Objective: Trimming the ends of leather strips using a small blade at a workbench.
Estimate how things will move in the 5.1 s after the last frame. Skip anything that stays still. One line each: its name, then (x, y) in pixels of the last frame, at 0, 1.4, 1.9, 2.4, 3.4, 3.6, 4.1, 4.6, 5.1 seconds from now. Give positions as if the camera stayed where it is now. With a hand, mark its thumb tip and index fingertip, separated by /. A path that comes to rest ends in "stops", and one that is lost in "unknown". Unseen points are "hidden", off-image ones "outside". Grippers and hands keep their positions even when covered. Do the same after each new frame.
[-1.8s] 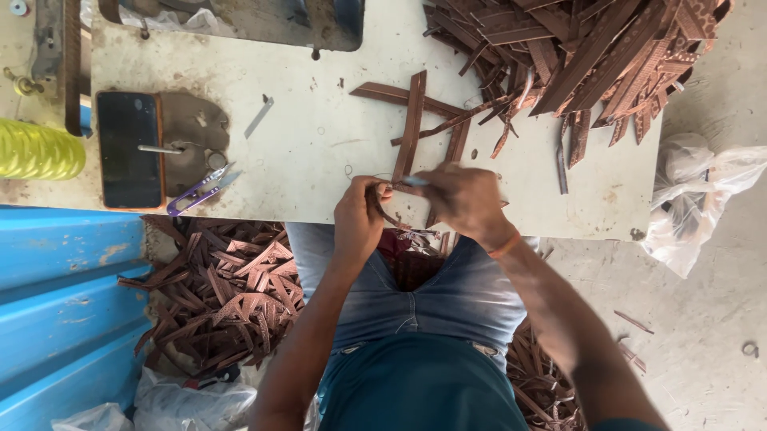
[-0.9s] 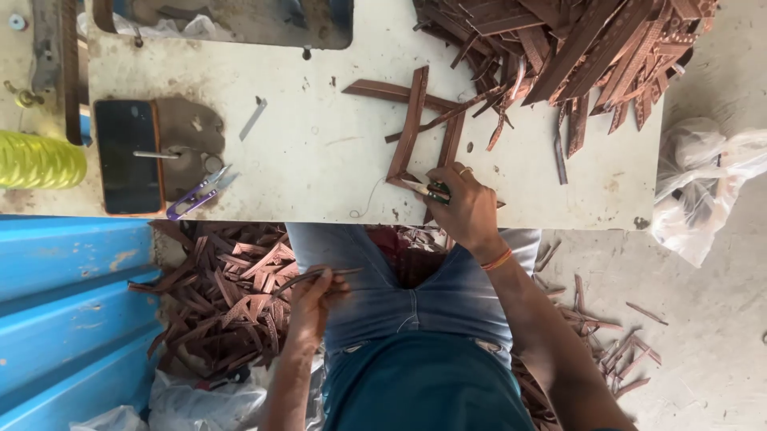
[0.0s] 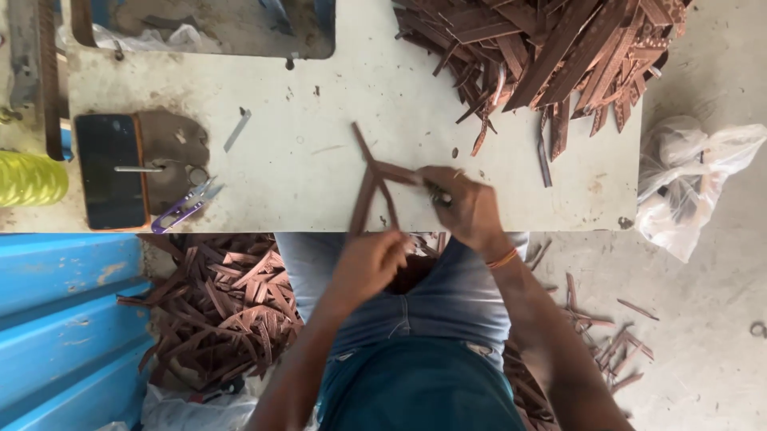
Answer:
green-handled thread snips: (439, 194) (423, 186) (435, 189) (418, 189) (413, 184) (418, 187) (425, 190) (411, 187) (407, 186)
V-shaped brown leather strap: (383, 172) (416, 162) (409, 161) stops
left hand: (406, 246)/(405, 244) (403, 198)/(391, 178) (398, 180)/(393, 180) (399, 182)/(398, 178) (397, 181)/(395, 177) (392, 179)/(392, 177) (382, 180)/(385, 179) stops
right hand: (434, 188)/(425, 166) (410, 195)/(409, 189) (424, 194)/(434, 181) (425, 196)/(421, 183) (418, 187)/(413, 178) (419, 186)/(420, 181) (421, 193)/(428, 178) (413, 193)/(415, 182) (409, 184)/(412, 183)

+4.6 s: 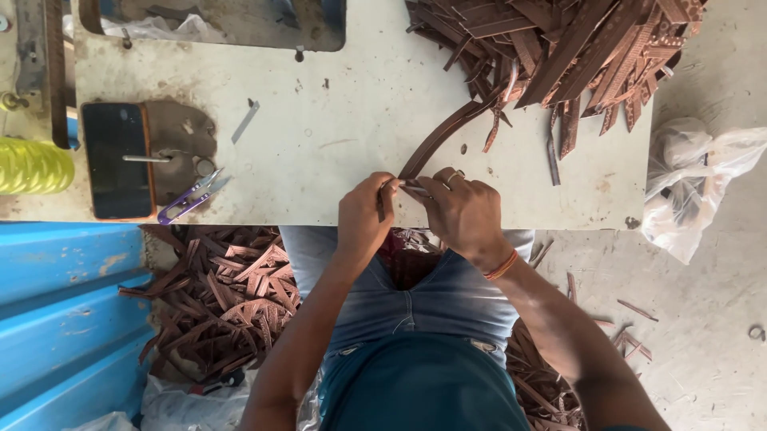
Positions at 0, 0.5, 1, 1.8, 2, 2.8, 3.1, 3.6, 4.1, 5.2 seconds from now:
green-handled thread snips: (416, 188) (411, 186) (427, 188) (411, 185) (408, 185) (436, 199) (442, 212) (339, 272) (549, 107) (423, 195)
V-shaped brown leather strap: (416, 162) (412, 159) (413, 158) (403, 149) (404, 152) (409, 166) (414, 177) (229, 327) (157, 307) hidden
V-shaped brown leather strap: hidden hidden hidden hidden hidden hidden hidden hidden (509, 115) (398, 152)
thin leather offcut: hidden hidden hidden hidden hidden (371, 187) (347, 194) hidden hidden hidden
left hand: (392, 182)/(392, 180) (390, 180)/(390, 179) (378, 177)/(379, 179) (377, 181)/(379, 182) (378, 180)/(381, 183) (366, 185)/(371, 185) (318, 198)/(328, 200) (406, 240)/(414, 246) (413, 248)/(408, 246) (391, 174)/(388, 153)
right hand: (417, 194)/(420, 183) (413, 185)/(416, 183) (419, 192)/(427, 182) (410, 195)/(411, 178) (410, 192)/(411, 176) (425, 206)/(431, 202) (440, 209)/(437, 200) (358, 267)/(339, 239) (515, 112)/(522, 111) (424, 195)/(422, 180)

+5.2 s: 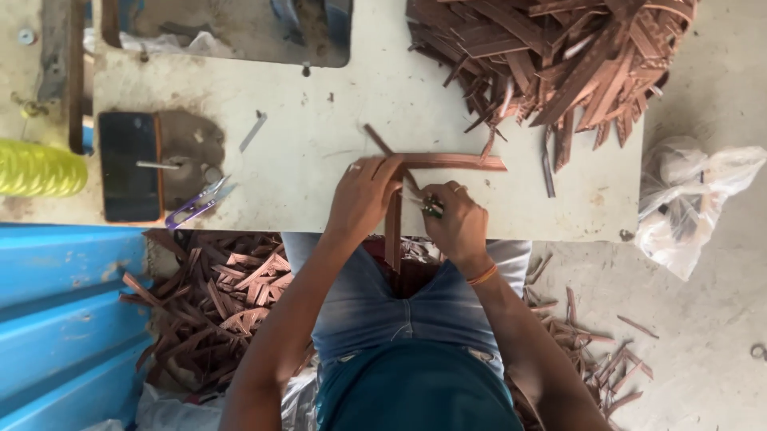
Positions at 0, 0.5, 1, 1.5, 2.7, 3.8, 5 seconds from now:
green-handled thread snips: (428, 205) (453, 203) (456, 208) (432, 203) (429, 197) (497, 209) (422, 203)
V-shaped brown leather strap: (405, 164) (426, 176) (430, 170) (429, 174) (427, 173) (406, 184) (410, 175)
left hand: (397, 184)/(395, 165) (421, 196)/(414, 185) (415, 189)/(410, 191) (416, 192)/(408, 195) (417, 196)/(410, 197) (393, 188)/(391, 194) (395, 194)/(395, 194)
right hand: (429, 205)/(427, 191) (445, 196)/(447, 184) (444, 212)/(451, 191) (442, 208)/(439, 197) (431, 199)/(431, 194) (486, 204)/(488, 190) (425, 211)/(428, 196)

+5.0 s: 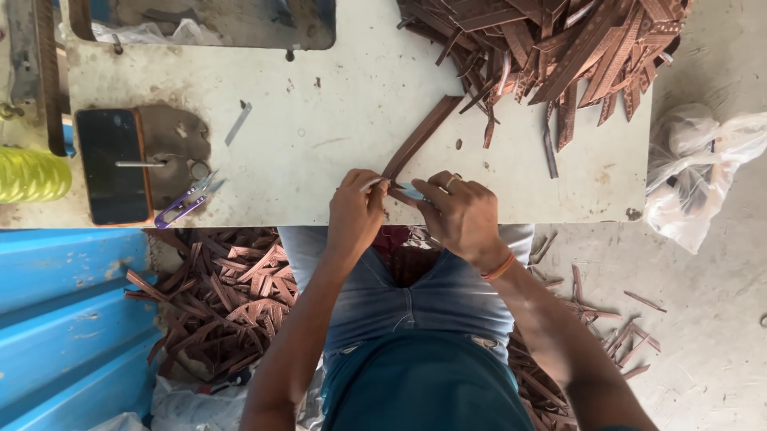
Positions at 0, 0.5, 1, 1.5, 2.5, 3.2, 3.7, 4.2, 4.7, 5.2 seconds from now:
green-handled thread snips: (412, 192) (402, 188) (408, 184) (410, 188) (411, 196) (410, 191) (407, 189) (403, 192) (433, 199) (426, 198)
left hand: (385, 182)/(385, 182) (383, 182)/(382, 184) (381, 183)/(382, 183) (379, 182)/(383, 185) (374, 181)/(379, 183) stops
right hand: (416, 199)/(418, 183) (413, 191)/(411, 188) (410, 188)/(411, 178) (409, 193)/(412, 183) (408, 197)/(411, 191) (407, 197)/(415, 178) (405, 196)/(410, 186) (399, 198)/(406, 188) (418, 202)/(427, 201) (419, 204)/(426, 182)

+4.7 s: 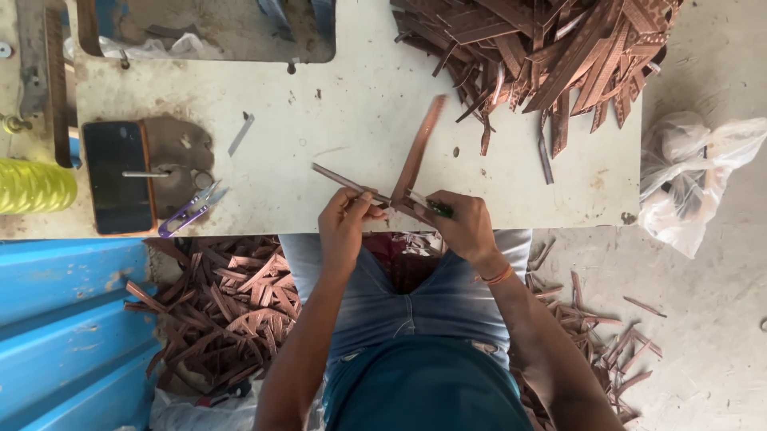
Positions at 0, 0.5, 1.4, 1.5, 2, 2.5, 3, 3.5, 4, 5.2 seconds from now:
green-handled thread snips: (431, 205) (425, 204) (403, 201) (403, 201) (417, 219) (362, 272) (656, 27) (440, 223) (433, 197) (418, 174)
V-shaped brown leather strap: (405, 180) (403, 175) (401, 173) (402, 176) (403, 183) (328, 235) hidden hidden hidden hidden
V-shaped brown leather strap: hidden hidden hidden hidden hidden hidden hidden (424, 188) (397, 180) (396, 171)
left hand: (370, 194)/(376, 193) (371, 193)/(372, 191) (374, 198)/(370, 197) (373, 198)/(372, 195) (361, 193)/(364, 194) (396, 251)/(397, 246) (409, 245)/(404, 241) (399, 248)/(403, 250) (397, 214)/(395, 193) (402, 197)/(398, 185)
right hand: (417, 208)/(425, 207) (418, 210)/(424, 188) (400, 206)/(408, 194) (404, 208)/(408, 196) (403, 220)/(418, 202) (359, 283)/(346, 257) (625, 12)/(638, 21) (432, 214)/(433, 211) (428, 194)/(433, 176) (417, 177)/(427, 151)

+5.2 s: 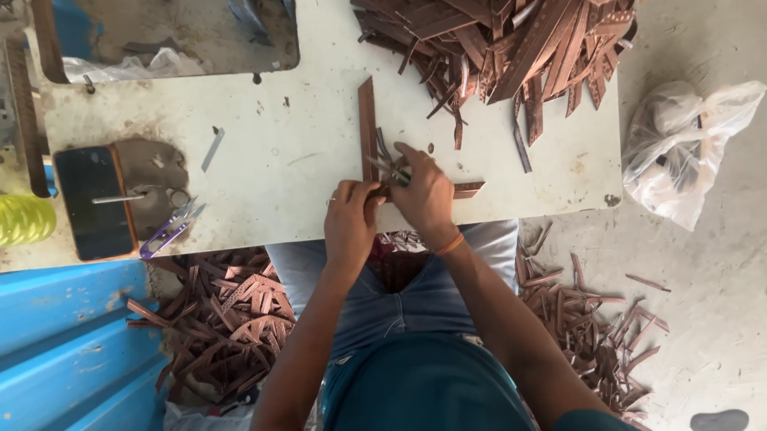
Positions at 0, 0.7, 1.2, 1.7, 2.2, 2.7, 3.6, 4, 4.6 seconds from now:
green-handled thread snips: (394, 172) (413, 192) (417, 196) (395, 201) (390, 200) (394, 200) (415, 191) (414, 194) (400, 197)
V-shaped brown leather strap: (372, 171) (369, 175) (374, 179) (377, 175) (376, 176) (379, 176) (384, 175) stops
left hand: (380, 197)/(375, 185) (385, 196)/(377, 192) (376, 201)/(369, 201) (370, 202)/(371, 192) (371, 206)/(373, 200) (365, 208)/(369, 200) (370, 201)/(366, 193) (388, 198)/(381, 191) (372, 197)/(376, 192)
right hand: (393, 175)/(400, 148) (405, 195)/(411, 180) (401, 206)/(409, 177) (397, 205)/(399, 195) (397, 203)/(395, 197) (399, 204)/(398, 193) (399, 202)/(412, 183) (405, 205)/(415, 182) (401, 203)/(402, 191)

